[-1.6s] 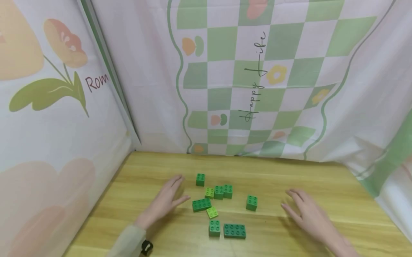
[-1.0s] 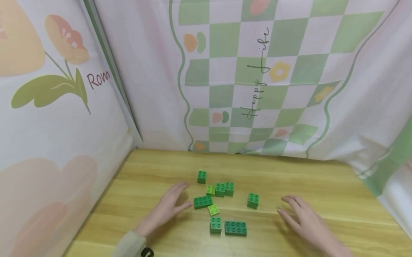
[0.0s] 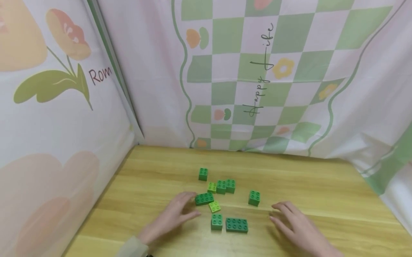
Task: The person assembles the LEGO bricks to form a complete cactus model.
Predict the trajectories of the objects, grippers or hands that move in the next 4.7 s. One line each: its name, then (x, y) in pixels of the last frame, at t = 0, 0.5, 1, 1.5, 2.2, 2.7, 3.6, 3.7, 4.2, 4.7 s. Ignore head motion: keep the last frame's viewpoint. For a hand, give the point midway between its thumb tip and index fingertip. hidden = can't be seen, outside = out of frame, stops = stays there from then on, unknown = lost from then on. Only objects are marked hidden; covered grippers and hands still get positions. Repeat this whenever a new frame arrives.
left hand: (208, 203) (216, 212) (220, 218) (223, 220) (224, 220) (224, 220) (225, 221) stops
right hand: (279, 213) (272, 218) (265, 221) (257, 222) (250, 224) (247, 225) (246, 225) (246, 225) (249, 225) (251, 225)

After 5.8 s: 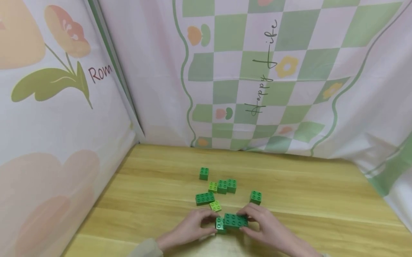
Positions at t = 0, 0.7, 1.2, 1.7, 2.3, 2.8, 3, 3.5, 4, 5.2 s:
dark green long brick: (236, 221) (231, 221) (229, 221) stops
right hand: (246, 223) (241, 222) (239, 222) (237, 221) (236, 220) stops

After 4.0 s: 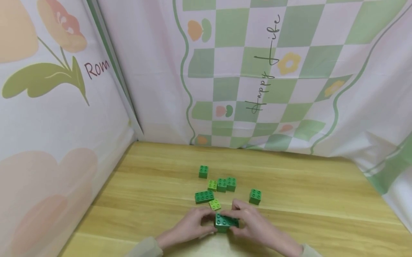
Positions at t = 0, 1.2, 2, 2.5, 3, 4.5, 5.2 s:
right hand: (233, 221) (233, 220) (232, 220) (229, 220) (230, 218) (228, 219) (232, 211)

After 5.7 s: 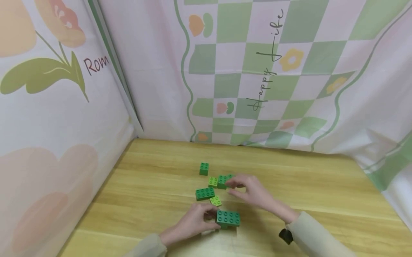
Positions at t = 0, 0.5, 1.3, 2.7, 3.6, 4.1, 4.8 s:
lime square brick: (213, 182) (213, 182) (213, 182) (212, 181) (211, 178) (215, 175) (222, 182)
right hand: (235, 188) (232, 176) (223, 174) (219, 181) (219, 177) (223, 174) (231, 182)

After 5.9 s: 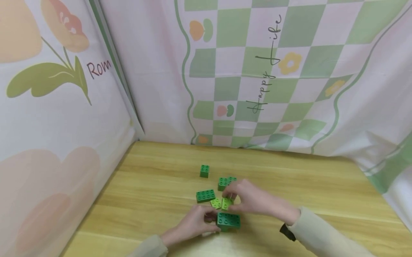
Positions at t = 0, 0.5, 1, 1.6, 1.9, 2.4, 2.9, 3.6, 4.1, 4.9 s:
lime square brick: (227, 203) (225, 212) (224, 215) stops
right hand: (234, 204) (232, 212) (232, 215) stops

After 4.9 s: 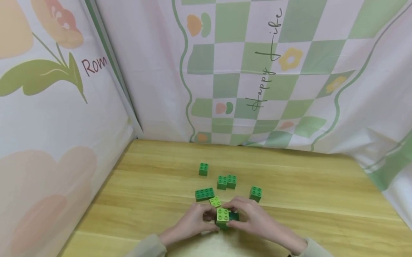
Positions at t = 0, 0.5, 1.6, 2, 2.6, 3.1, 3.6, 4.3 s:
left hand: (228, 223) (228, 223) (216, 197) (214, 192) (215, 193) (215, 194) (214, 191) (216, 191)

